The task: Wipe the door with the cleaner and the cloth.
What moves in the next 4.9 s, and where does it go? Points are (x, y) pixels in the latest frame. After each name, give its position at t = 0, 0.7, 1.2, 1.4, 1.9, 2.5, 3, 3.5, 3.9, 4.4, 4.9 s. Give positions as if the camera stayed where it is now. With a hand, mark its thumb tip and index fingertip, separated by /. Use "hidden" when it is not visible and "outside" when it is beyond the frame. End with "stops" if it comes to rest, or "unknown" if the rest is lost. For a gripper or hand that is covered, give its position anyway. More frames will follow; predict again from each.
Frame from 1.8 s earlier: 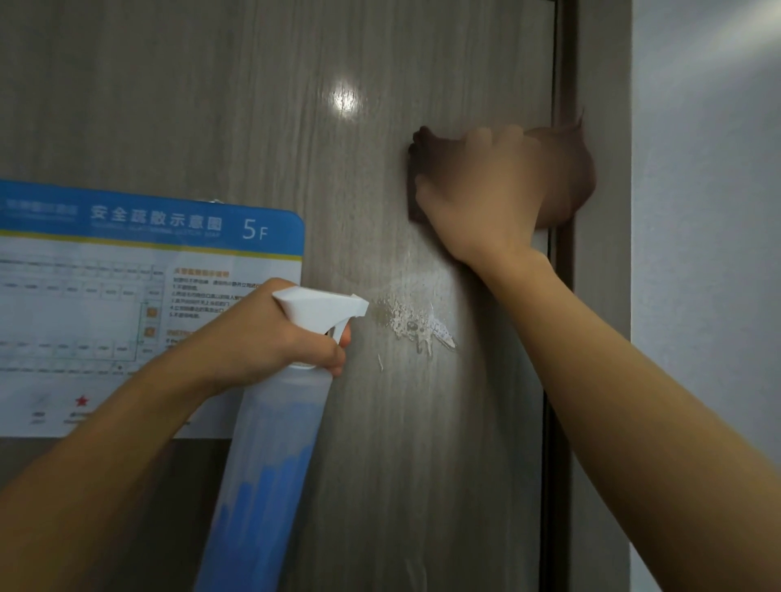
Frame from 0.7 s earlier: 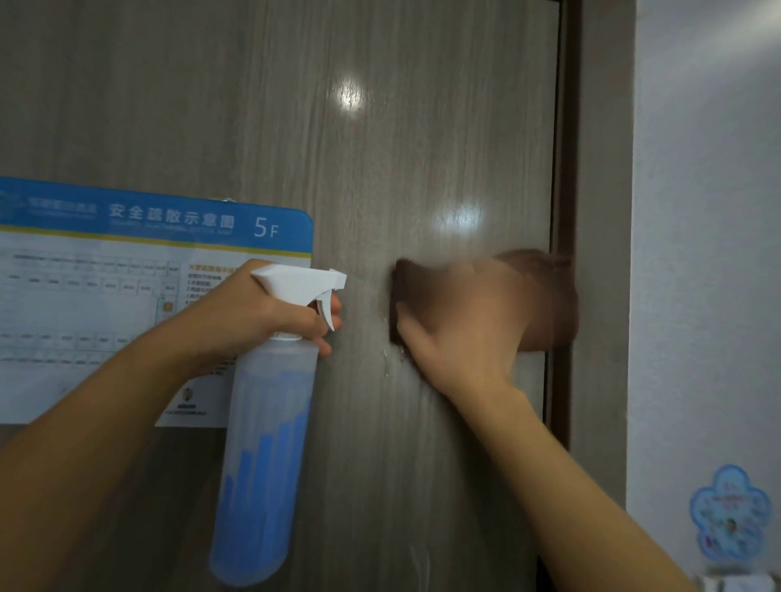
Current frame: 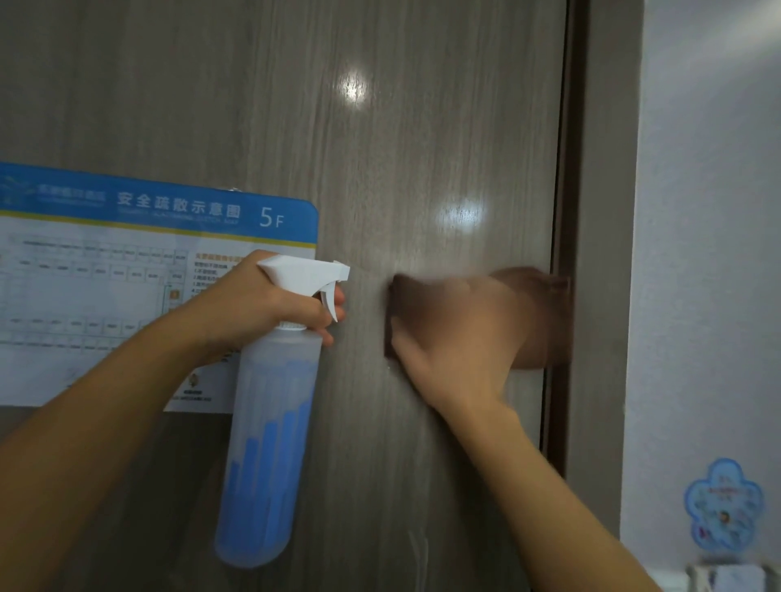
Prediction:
spray bottle with blue liquid: (272, 413) (275, 412) (266, 418) (259, 423) (241, 428) (211, 431) (179, 431) (131, 428) (107, 462) (31, 455) outside
brown cloth: (478, 319) (473, 305) (449, 293) (447, 281) (428, 316) (414, 370) (410, 312) (410, 270) (412, 260) (394, 268) (349, 306)
left hand: (328, 324)/(342, 305) (332, 328)/(344, 304) (323, 337)/(336, 309) (313, 341)/(326, 312) (298, 345)/(312, 316) (276, 346)/(285, 317) (243, 343)/(258, 317) (206, 338)/(223, 307) (191, 364)/(199, 326) (134, 359)/(143, 322) (83, 387)/(86, 362)
right hand: (401, 317)/(451, 297) (396, 298)/(446, 283) (370, 286)/(422, 273) (367, 275)/(419, 262) (345, 314)/(397, 297) (326, 376)/(378, 347) (329, 303)/(381, 290) (327, 255)/(382, 248) (330, 248)/(383, 237) (329, 246)/(369, 247) (283, 279)/(330, 278)

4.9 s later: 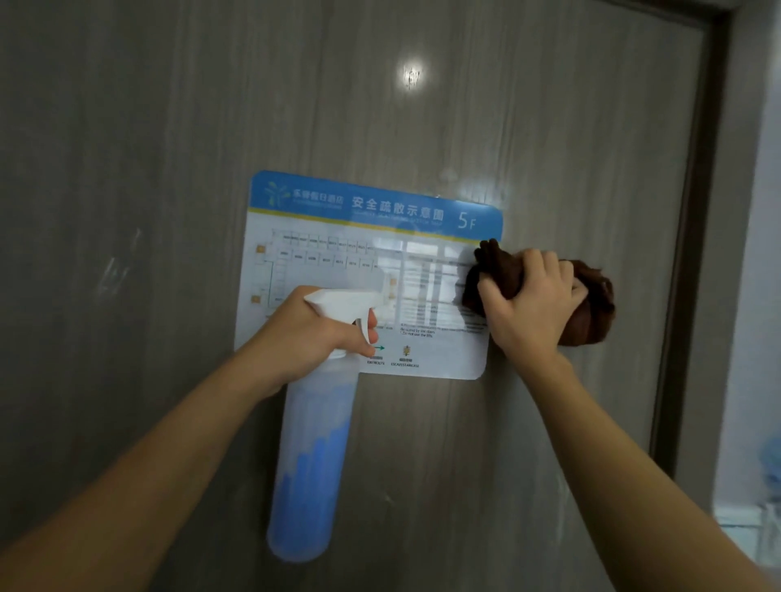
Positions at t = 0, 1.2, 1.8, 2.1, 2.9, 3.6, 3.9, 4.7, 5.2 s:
spray bottle with blue liquid: (317, 426) (235, 389) (221, 389) stops
brown cloth: (541, 295) (469, 274) (462, 256) (459, 265) (444, 273) (441, 234) (431, 293) (423, 260) (416, 287)
left hand: (372, 353)/(374, 334) (289, 321)/(294, 296) (271, 324)/(284, 296) (268, 322)/(282, 296) (272, 325)/(285, 295) (266, 322)/(285, 296) (270, 320)/(285, 296) (268, 319)/(283, 301) (275, 324)/(284, 299)
right hand: (487, 272)/(512, 272) (396, 254)/(444, 248) (390, 240)/(436, 233) (390, 254)/(434, 243) (362, 259)/(418, 254) (368, 218)/(413, 210) (354, 285)/(403, 273) (346, 249)/(394, 240) (338, 280)/(387, 268)

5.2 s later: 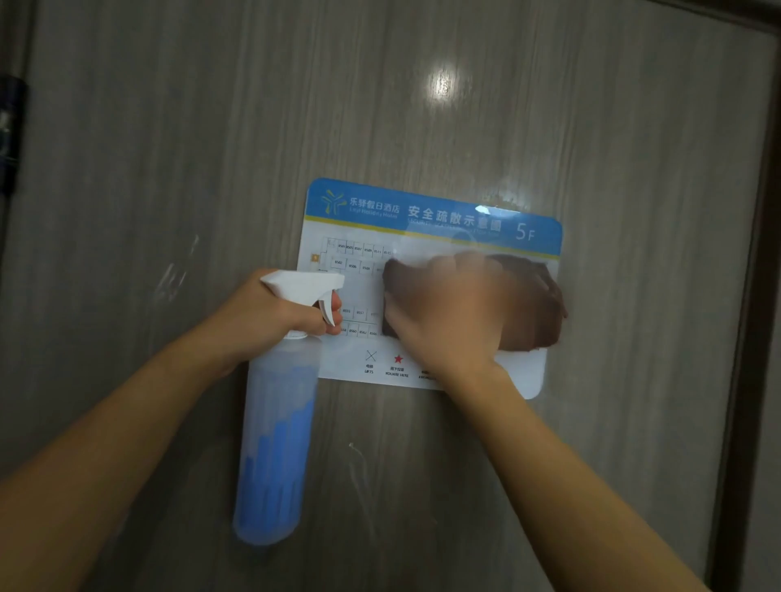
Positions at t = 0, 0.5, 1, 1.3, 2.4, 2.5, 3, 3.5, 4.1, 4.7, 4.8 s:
spray bottle with blue liquid: (279, 408) (280, 408) (282, 407) (282, 409) (223, 394) (209, 398) (189, 403) (187, 405) (180, 404) (162, 408) (158, 406)
brown cloth: (473, 302) (471, 300) (469, 259) (468, 275) (434, 332) (432, 334) (419, 314) (402, 265) (387, 241) (374, 316) (376, 279)
left hand: (334, 336)/(341, 310) (329, 333)/(340, 312) (334, 330)/(342, 309) (332, 333)/(340, 314) (285, 316)/(295, 288) (264, 319)/(283, 294) (246, 333)/(267, 308) (240, 328)/(261, 314) (239, 331)/(261, 308) (221, 331)/(246, 305) (218, 328)/(243, 301)
right hand: (392, 292)/(442, 280) (392, 291)/(439, 279) (390, 242)/(438, 237) (381, 263)/(438, 256) (353, 330)/(399, 310) (352, 331)/(396, 313) (339, 304)/(388, 296) (320, 252)/(372, 242) (292, 222)/(361, 218) (292, 309)/(344, 293) (294, 265)/(349, 254)

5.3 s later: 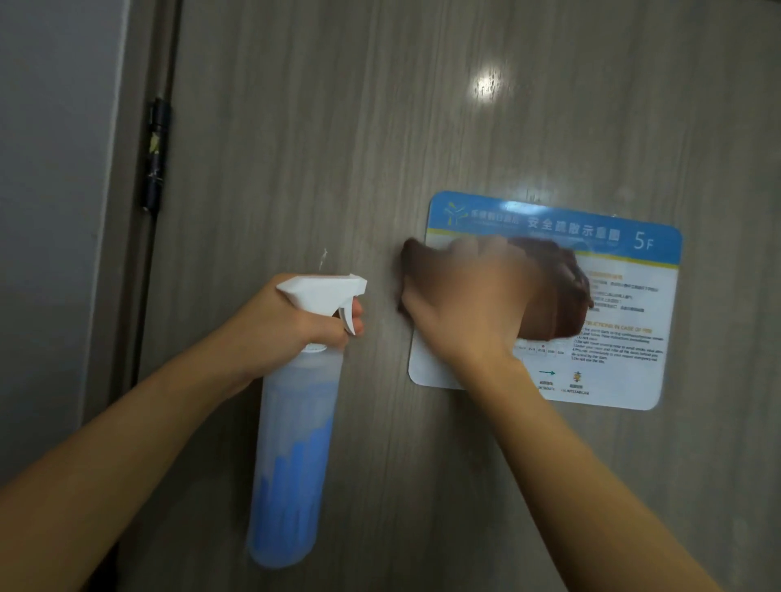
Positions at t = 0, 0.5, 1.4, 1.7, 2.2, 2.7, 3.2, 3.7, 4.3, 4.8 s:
spray bottle with blue liquid: (297, 421) (259, 419) (155, 446) (151, 443) (106, 461) (111, 452) (109, 455) (106, 449) (101, 450) (76, 457)
brown cloth: (494, 287) (492, 275) (475, 342) (469, 328) (411, 354) (394, 255) (372, 306) (361, 334) (347, 244) (322, 281)
left hand: (347, 343)/(364, 317) (310, 337)/(329, 308) (229, 372)/(241, 336) (226, 370)/(237, 333) (199, 375)/(211, 337) (191, 367)/(201, 334) (190, 367)/(202, 336) (181, 363)/(192, 328) (177, 363)/(186, 329) (151, 360)/(160, 326)
right hand: (412, 279)/(461, 263) (406, 260)/(459, 251) (392, 329)/(442, 316) (389, 311)/(440, 301) (326, 367)/(374, 339) (307, 236)/(363, 231) (287, 291)/(343, 286) (278, 325)/(330, 317) (261, 225)/(317, 224) (236, 277)/(287, 263)

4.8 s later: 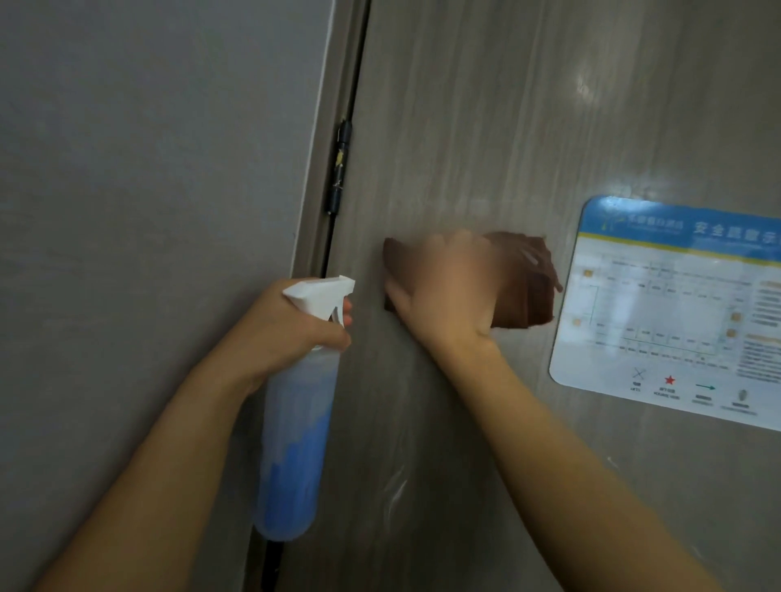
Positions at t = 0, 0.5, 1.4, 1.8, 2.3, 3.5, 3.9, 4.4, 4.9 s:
spray bottle with blue liquid: (299, 409) (287, 420) (282, 432) (278, 436) (265, 469) (304, 501) (310, 545) (295, 575) (281, 580)
brown cloth: (470, 280) (450, 330) (425, 278) (417, 278) (414, 249) (516, 330) (515, 347) (514, 369) (507, 391)
left hand: (345, 339)/(352, 311) (334, 348)/(334, 315) (329, 361)/(331, 326) (335, 367)/(330, 330) (326, 396)/(321, 353) (352, 443)/(358, 406) (355, 477)/(355, 435) (351, 527)/(354, 499) (335, 526)/(336, 497)
right hand: (395, 273)/(439, 262) (378, 338)/(417, 317) (345, 271)/(395, 263) (341, 271)/(387, 264) (333, 238)/(384, 229) (438, 330)/(481, 317) (438, 343)/(483, 332) (435, 367)/(479, 345) (429, 383)/(471, 365)

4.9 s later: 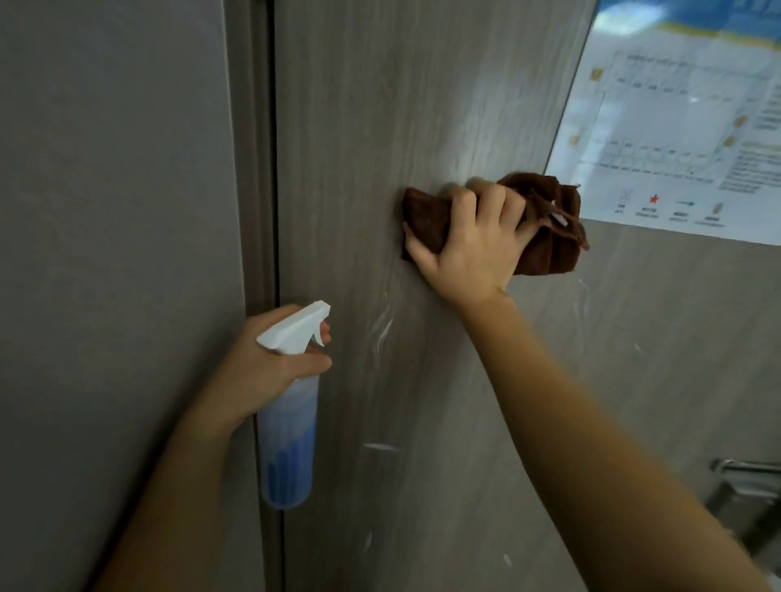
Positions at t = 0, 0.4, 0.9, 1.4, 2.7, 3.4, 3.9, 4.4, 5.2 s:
spray bottle with blue liquid: (289, 405) (295, 420) (291, 422) (285, 423) (283, 421) (278, 414) (279, 413) (280, 412) (271, 407)
brown cloth: (493, 226) (494, 231) (483, 248) (447, 347) (443, 297) (424, 254) (413, 358) (429, 274) (390, 286)
left hand: (332, 360)/(329, 337) (329, 376)/(334, 357) (331, 375)/(329, 358) (323, 374)/(320, 360) (321, 371)/(319, 356) (310, 367)/(312, 347) (313, 362)/(311, 343) (313, 365)/(313, 346) (306, 359)/(297, 338)
right hand: (411, 225)/(456, 202) (413, 223)/(459, 205) (408, 232)/(454, 221) (380, 337)/(420, 317) (369, 279)/(414, 268) (340, 225)/(400, 228) (348, 349)/(388, 331) (350, 256)/(401, 249) (315, 277)/(363, 259)

